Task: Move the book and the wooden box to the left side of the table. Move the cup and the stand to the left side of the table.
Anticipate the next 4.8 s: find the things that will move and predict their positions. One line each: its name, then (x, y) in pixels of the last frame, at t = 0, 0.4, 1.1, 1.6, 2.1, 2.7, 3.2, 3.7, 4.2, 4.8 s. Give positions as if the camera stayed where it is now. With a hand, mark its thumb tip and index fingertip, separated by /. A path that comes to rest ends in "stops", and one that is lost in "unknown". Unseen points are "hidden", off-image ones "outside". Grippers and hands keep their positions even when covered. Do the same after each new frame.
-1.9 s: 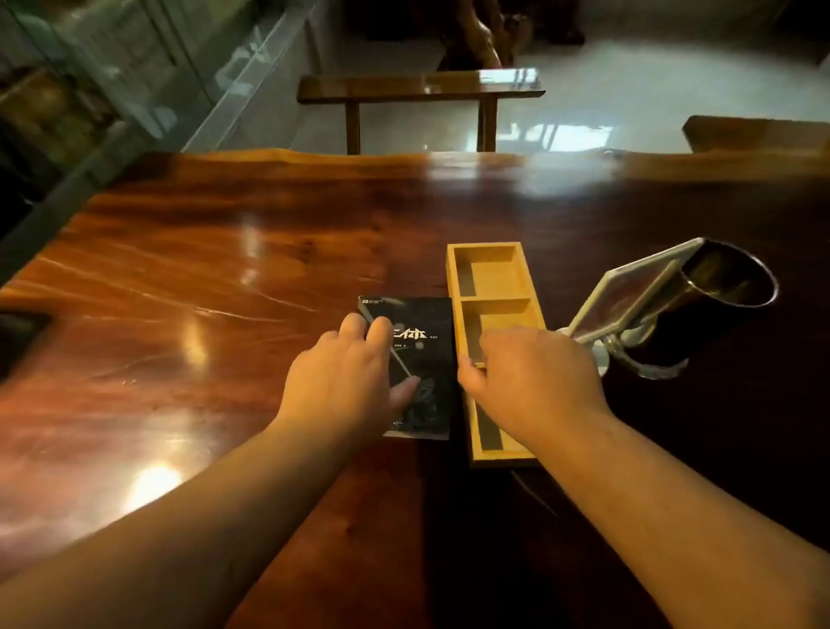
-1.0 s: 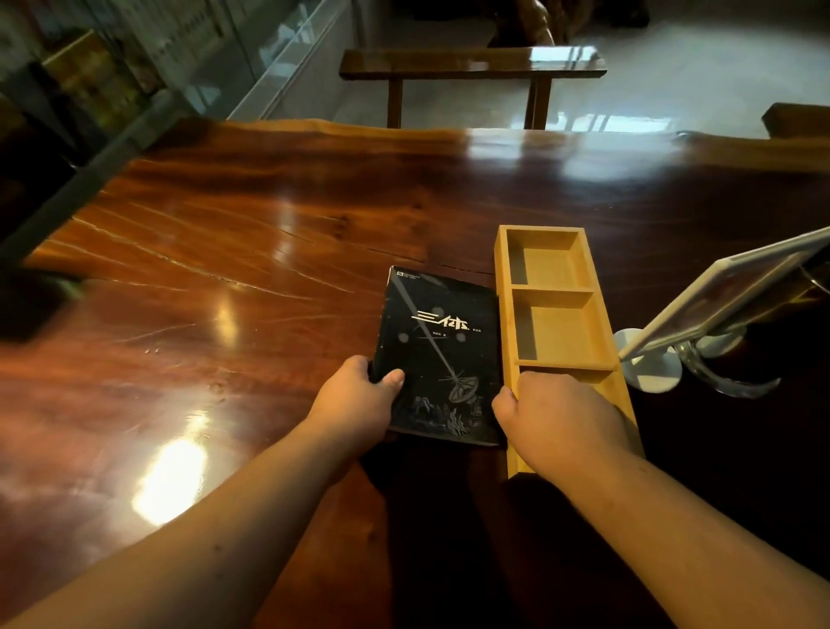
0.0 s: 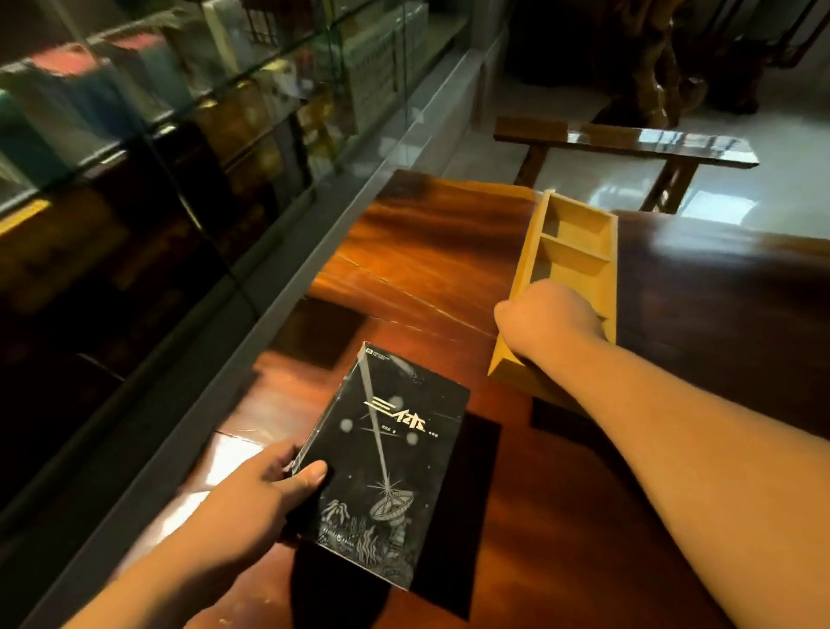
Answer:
black book: (385, 460) (272, 469) (258, 476) (264, 478) stops
wooden box with three compartments: (564, 292) (367, 286) (293, 316) (289, 317) (381, 347) stops
white sign stand with pink card: outside outside outside outside outside outside outside outside (729, 280) (434, 269)
tall metal cup: outside outside outside outside outside outside outside outside (813, 345) (511, 305)
left hand: (323, 468)/(331, 468) (218, 478)/(227, 480) (203, 482)/(207, 485) (219, 485)/(189, 472) (391, 418)/(360, 348) outside outside outside (765, 243)/(780, 231) (425, 232)/(437, 220)
right hand: (518, 307)/(527, 327) (352, 292)/(367, 301) (303, 318)/(304, 329) (277, 324)/(306, 340) (417, 376)/(436, 311) outside outside outside outside (530, 303)/(525, 300)

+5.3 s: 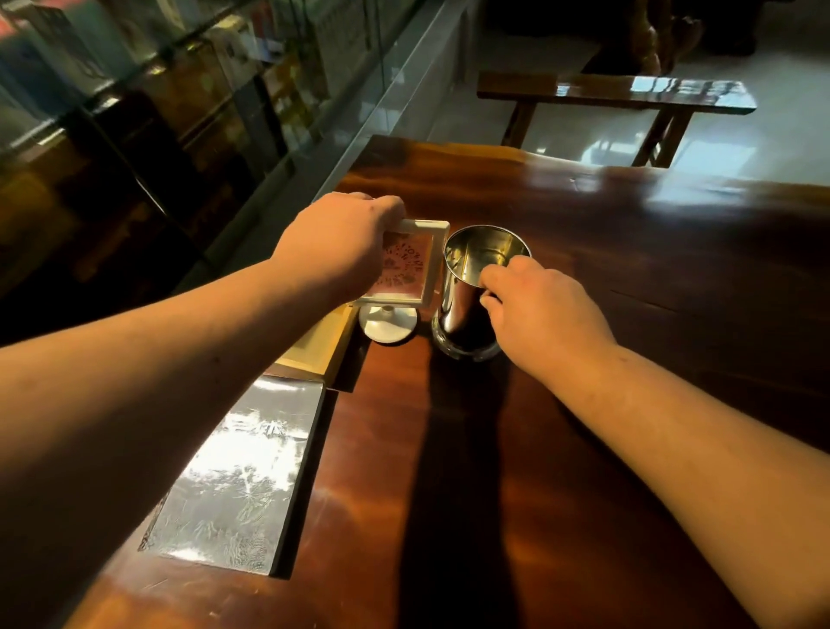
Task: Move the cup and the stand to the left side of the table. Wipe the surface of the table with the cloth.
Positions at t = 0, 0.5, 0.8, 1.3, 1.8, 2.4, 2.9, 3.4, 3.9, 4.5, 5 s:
left hand: (389, 236)/(400, 218) (391, 241)/(405, 222) (412, 253)/(405, 212) (469, 266)/(443, 185) unknown
right hand: (484, 287)/(483, 285) (493, 290)/(491, 286) (493, 289)/(494, 288) (512, 296)/(548, 224) unknown

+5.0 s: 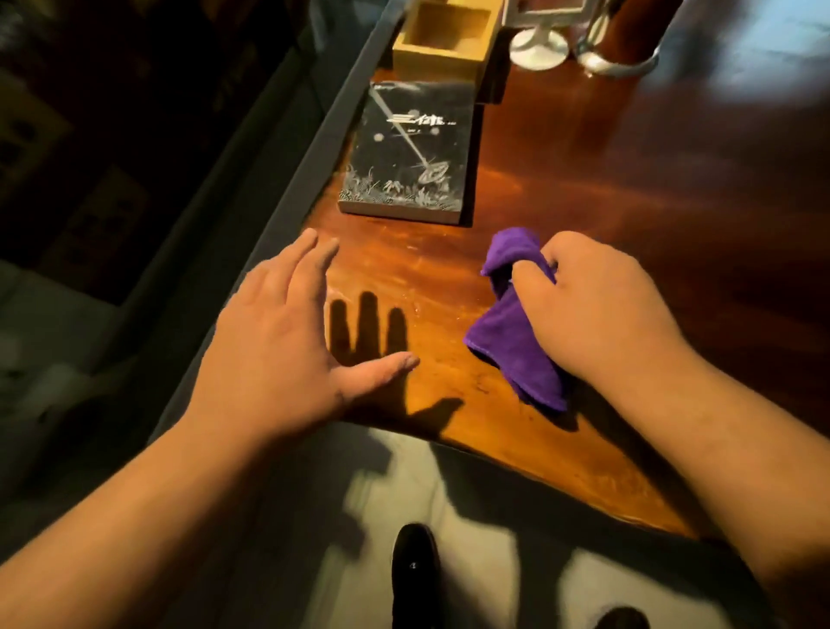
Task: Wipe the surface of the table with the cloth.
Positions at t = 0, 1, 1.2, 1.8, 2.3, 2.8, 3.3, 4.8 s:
purple cloth: (517, 322) (425, 323) (433, 284) (527, 320) (379, 305) (508, 298) outside outside
left hand: (415, 353)/(333, 238) (374, 417)/(284, 309) (374, 417)/(285, 308) (391, 396)/(295, 307) (395, 397)/(308, 307) (497, 374)/(444, 291) outside/(775, 195) outside/(825, 136)
right hand: (527, 259)/(552, 286) (414, 318)/(434, 326) (393, 284)/(401, 283) (541, 310)/(565, 325) (377, 347)/(388, 336) (528, 278)/(558, 281) outside outside

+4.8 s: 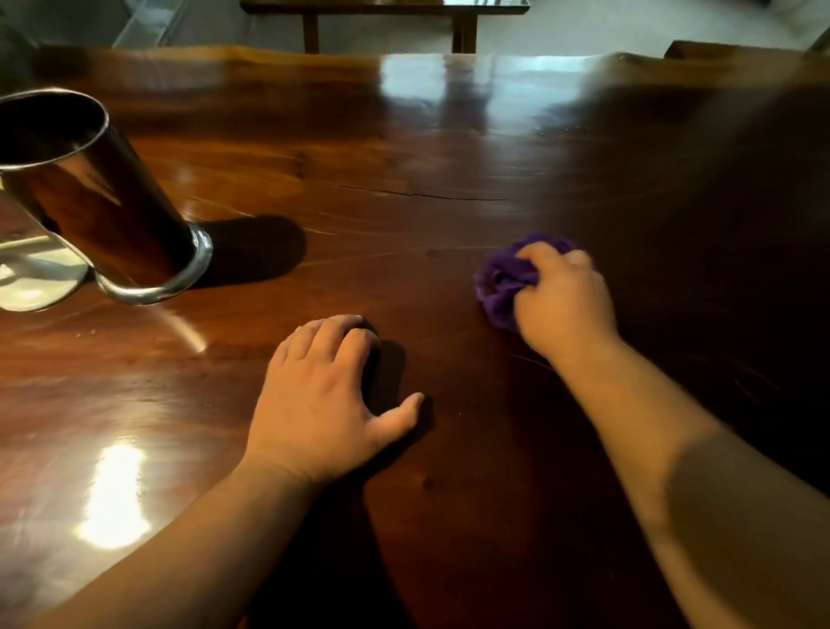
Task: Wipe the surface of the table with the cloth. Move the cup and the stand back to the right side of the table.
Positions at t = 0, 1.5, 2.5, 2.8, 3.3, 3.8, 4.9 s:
white sign stand with pink card: (19, 233) (19, 233) (19, 233) (19, 233) (19, 233) (19, 233) outside
tall metal cup: (97, 198) (97, 198) (97, 198) (97, 198) (97, 198) (97, 198) (80, 196)
purple cloth: (516, 279) (586, 310) (388, 342) (367, 379) (219, 548) (221, 562) (221, 562)
left hand: (421, 396)/(370, 354) (380, 430)/(336, 355) (380, 432)/(333, 366) (294, 483)/(260, 424) outside/(57, 560) outside outside
right hand: (529, 287)/(519, 258) (609, 324)/(597, 291) (392, 356)/(367, 318) (362, 402)/(328, 371) outside/(64, 628) outside (11, 162)/(27, 176)

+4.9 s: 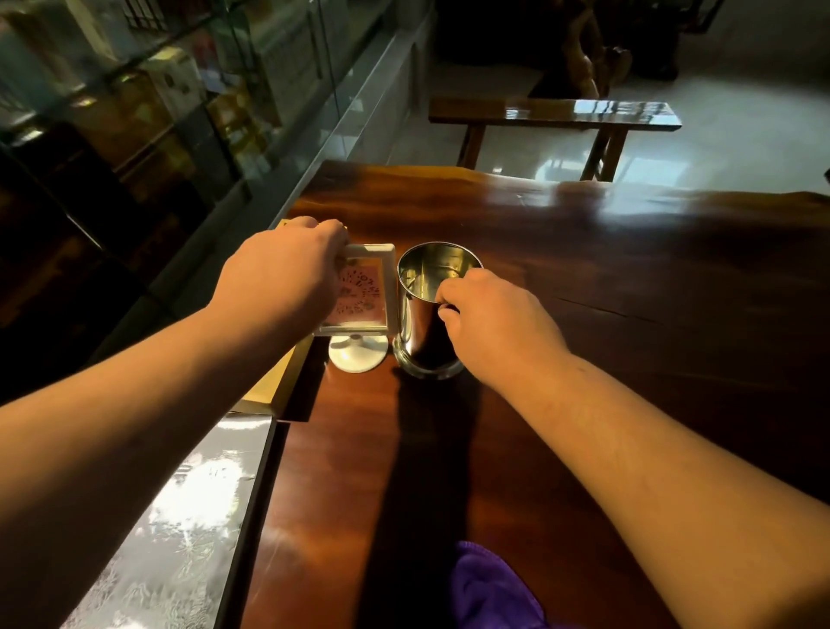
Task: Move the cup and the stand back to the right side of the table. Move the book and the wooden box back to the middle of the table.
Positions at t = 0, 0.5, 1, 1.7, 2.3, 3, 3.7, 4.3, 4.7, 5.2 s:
black book: (182, 519) (182, 519) (182, 519) (182, 519) (182, 519) (182, 519) (154, 539) (178, 519) (258, 428) (473, 354)
wooden box with three compartments: (275, 376) (275, 376) (275, 376) (275, 376) (275, 376) (275, 376) (260, 312) (289, 304) (441, 288) (607, 349)
white sign stand with pink card: (354, 293) (517, 279) (784, 335) (768, 350) (759, 355) stops
tall metal cup: (434, 309) (621, 305) outside outside outside stops
left hand: (343, 260)/(345, 241) (542, 235)/(539, 213) outside outside (823, 321)/(801, 255) (290, 379)/(225, 314) (185, 502)/(120, 469) (172, 456)/(136, 479) (241, 364)/(221, 383) (456, 307)/(437, 322)
right hand: (444, 299)/(438, 304) (660, 293)/(650, 302) outside outside outside (327, 360)/(329, 294) (197, 422)/(206, 402) (282, 397)/(261, 399) (433, 401)/(423, 384) (661, 511)/(664, 499)

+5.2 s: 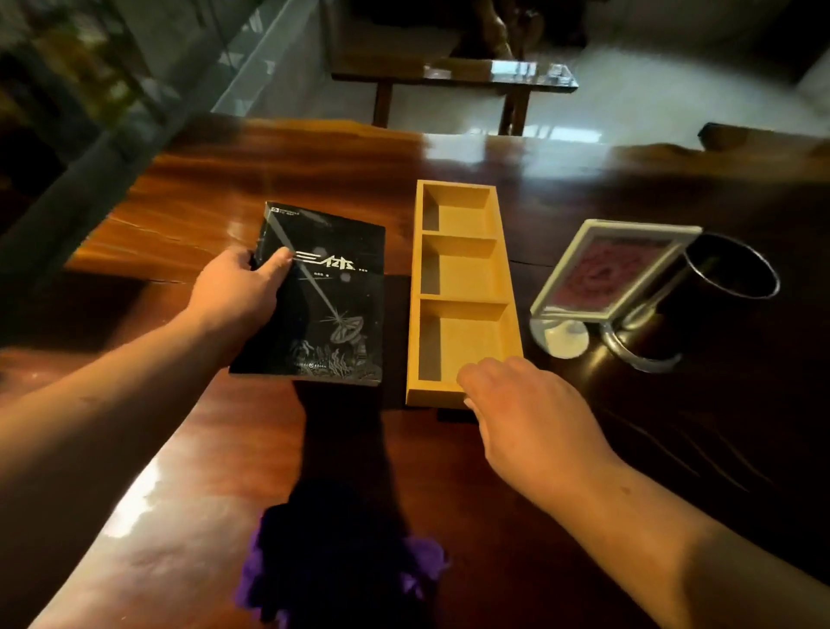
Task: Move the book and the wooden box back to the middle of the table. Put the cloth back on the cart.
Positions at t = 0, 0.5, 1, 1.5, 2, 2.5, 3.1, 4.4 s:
black book: (315, 294) (388, 328) (385, 338) (384, 320) (384, 320) (384, 320) (384, 320) hidden
wooden box with three compartments: (462, 285) (483, 322) (487, 322) (493, 297) (493, 297) (493, 297) (493, 297) hidden
purple cloth: (337, 560) (337, 560) (337, 560) (337, 560) (335, 516) (328, 608) hidden hidden
left hand: (291, 246)/(281, 265) (363, 285)/(351, 307) (374, 330)/(341, 301) (346, 506)/(330, 448) (306, 563)/(302, 541) outside unknown
right hand: (484, 421)/(473, 406) (515, 458)/(507, 438) (491, 435)/(493, 421) (393, 500)/(402, 457) (326, 620)/(340, 565) outside unknown

